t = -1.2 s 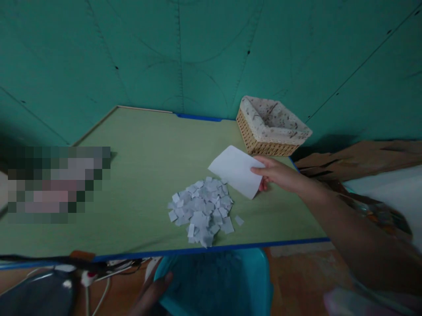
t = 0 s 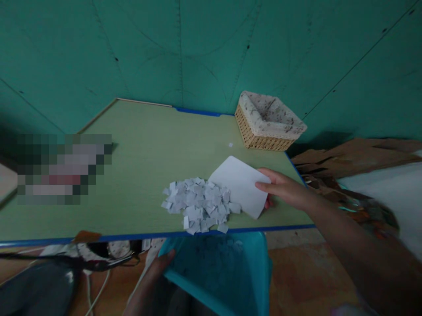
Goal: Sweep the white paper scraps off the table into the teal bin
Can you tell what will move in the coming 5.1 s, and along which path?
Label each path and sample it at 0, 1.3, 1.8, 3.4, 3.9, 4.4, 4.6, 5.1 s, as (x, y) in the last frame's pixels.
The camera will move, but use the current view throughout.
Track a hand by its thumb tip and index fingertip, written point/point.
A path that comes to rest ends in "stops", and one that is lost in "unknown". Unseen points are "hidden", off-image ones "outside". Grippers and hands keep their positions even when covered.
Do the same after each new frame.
white plastic card: (241, 186) (252, 233) (252, 252) (235, 191) (229, 202) (245, 206) (273, 161) (237, 164)
teal plastic bin: (216, 270) (209, 269) (209, 268) (205, 263) (200, 266) (201, 267) (202, 262) (212, 258)
pile of white paper scraps: (200, 204) (190, 214) (186, 211) (186, 211) (181, 214) (177, 215) stops
left hand: (178, 241)/(172, 234) (169, 246)/(172, 236) (169, 247)/(177, 235) (166, 242)/(164, 230) (158, 248)/(166, 236) (159, 249)/(167, 237) (164, 246)/(169, 239) (175, 237)/(171, 232)
right hand: (253, 184)/(249, 183) (271, 239)/(259, 232) (286, 267)/(269, 259) (247, 191)/(247, 192) (241, 202)/(241, 200) (262, 208)/(259, 208) (283, 170)/(280, 165) (255, 179)/(246, 170)

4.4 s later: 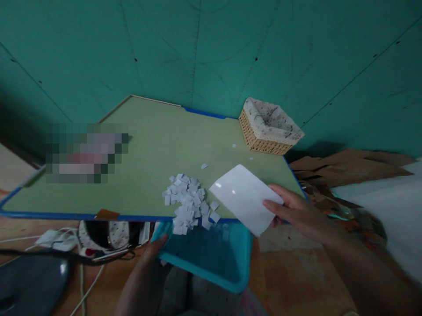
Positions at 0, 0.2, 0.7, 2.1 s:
white plastic card: (247, 198) (273, 162) (240, 162) (233, 142)
teal plastic bin: (204, 250) (203, 250) (212, 247) (193, 249)
left hand: (168, 232)/(174, 223) (169, 233)/(174, 227) (180, 226)/(176, 222) (154, 232)/(159, 224)
right hand: (262, 200)/(259, 202) (281, 170)/(278, 166) (256, 176)/(248, 169) (243, 150)/(240, 147)

